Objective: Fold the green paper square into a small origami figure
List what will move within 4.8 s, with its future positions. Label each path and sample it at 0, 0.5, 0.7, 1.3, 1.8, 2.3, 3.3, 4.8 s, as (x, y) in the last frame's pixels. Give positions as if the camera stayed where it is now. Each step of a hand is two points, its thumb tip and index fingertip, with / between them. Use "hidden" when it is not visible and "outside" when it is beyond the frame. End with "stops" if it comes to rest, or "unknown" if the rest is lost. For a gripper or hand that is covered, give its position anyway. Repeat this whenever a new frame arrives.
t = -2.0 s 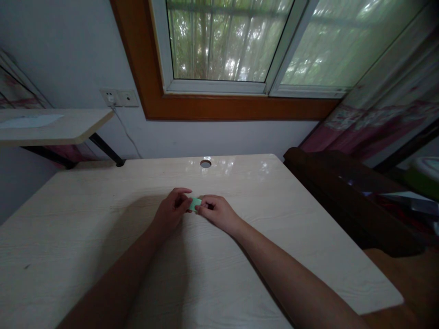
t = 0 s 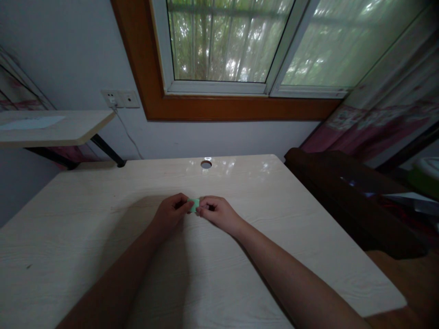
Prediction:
right hand: (198, 210)/(200, 215) (199, 207)/(198, 210) (197, 209)/(197, 211) (203, 207)/(201, 209) (201, 209)/(200, 212) (200, 209)/(200, 214) (201, 207)/(201, 211) (202, 202)/(202, 202)

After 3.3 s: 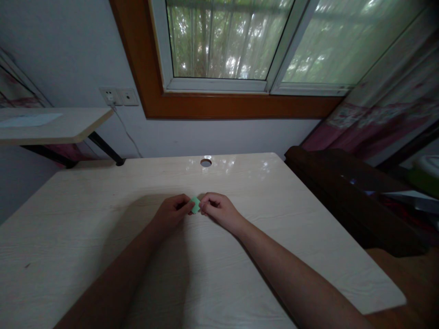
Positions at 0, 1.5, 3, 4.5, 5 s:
left hand: (194, 204)/(194, 210) (193, 202)/(189, 202) (192, 203)/(190, 205) stops
right hand: (201, 205)/(201, 210) (202, 201)/(202, 201) (202, 201)/(203, 203) (203, 200)/(203, 203) (200, 202)/(200, 205)

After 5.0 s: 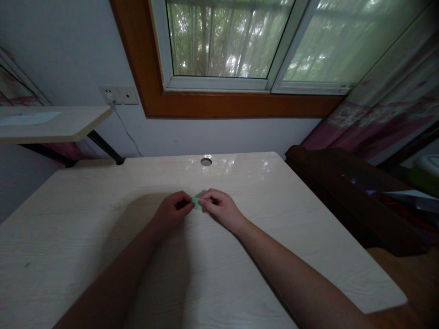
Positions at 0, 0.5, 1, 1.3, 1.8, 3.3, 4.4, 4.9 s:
small green folded paper: (196, 203) (197, 205) (196, 206) (197, 207) (197, 206) (201, 195) (194, 198) (194, 200)

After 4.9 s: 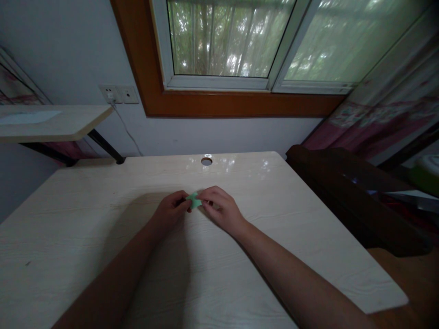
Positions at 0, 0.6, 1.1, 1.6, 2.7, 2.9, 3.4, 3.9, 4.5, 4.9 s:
small green folded paper: (195, 199) (196, 198) (196, 198) (199, 195) (197, 197) (197, 196) (203, 203) (201, 203) (198, 198) (198, 201)
left hand: (191, 202)/(191, 207) (193, 202)/(190, 197) (194, 203)/(189, 195) (196, 206)/(194, 202) (194, 204)/(189, 203) (193, 203)/(188, 200) (193, 205)/(195, 201) (197, 206)/(195, 198) (195, 204)/(192, 192) (196, 203)/(196, 206)
right hand: (204, 203)/(197, 200) (202, 205)/(198, 203) (202, 202)/(200, 201) (205, 199)/(204, 199) (205, 199)/(203, 196) (206, 198)/(203, 192) (206, 199)/(203, 200) (206, 200)/(201, 200) (203, 200)/(201, 200) (204, 200)/(201, 203)

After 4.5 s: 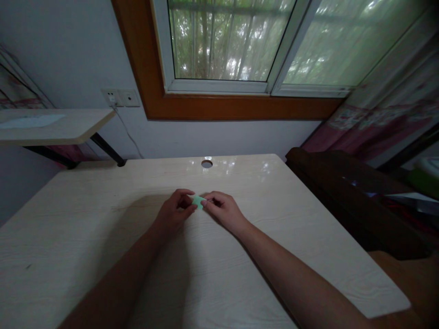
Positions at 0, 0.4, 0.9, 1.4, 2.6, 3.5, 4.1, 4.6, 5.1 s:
left hand: (196, 207)/(193, 195) (197, 206)/(196, 209) (195, 204)/(196, 208) (198, 209)/(196, 206) (195, 204)/(197, 206) (195, 203)/(197, 208) (196, 207)/(197, 209) stops
right hand: (203, 202)/(201, 203) (205, 203)/(202, 206) (202, 206)/(201, 208) (203, 201)/(205, 211) (204, 201)/(204, 212) (204, 203)/(201, 195) (206, 201)/(202, 199) (205, 202)/(204, 196) (203, 204)/(201, 207)

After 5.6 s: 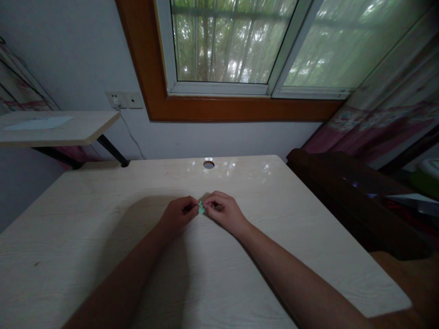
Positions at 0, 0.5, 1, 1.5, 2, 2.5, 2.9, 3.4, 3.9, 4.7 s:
right hand: (205, 207)/(204, 209) (208, 207)/(207, 209) (206, 208)/(207, 211) (208, 207)/(209, 209) (205, 206)/(206, 204) (205, 205)/(205, 208) (209, 202)/(210, 205) (210, 202)/(212, 199) (209, 202)/(209, 199) (209, 205)/(207, 204)

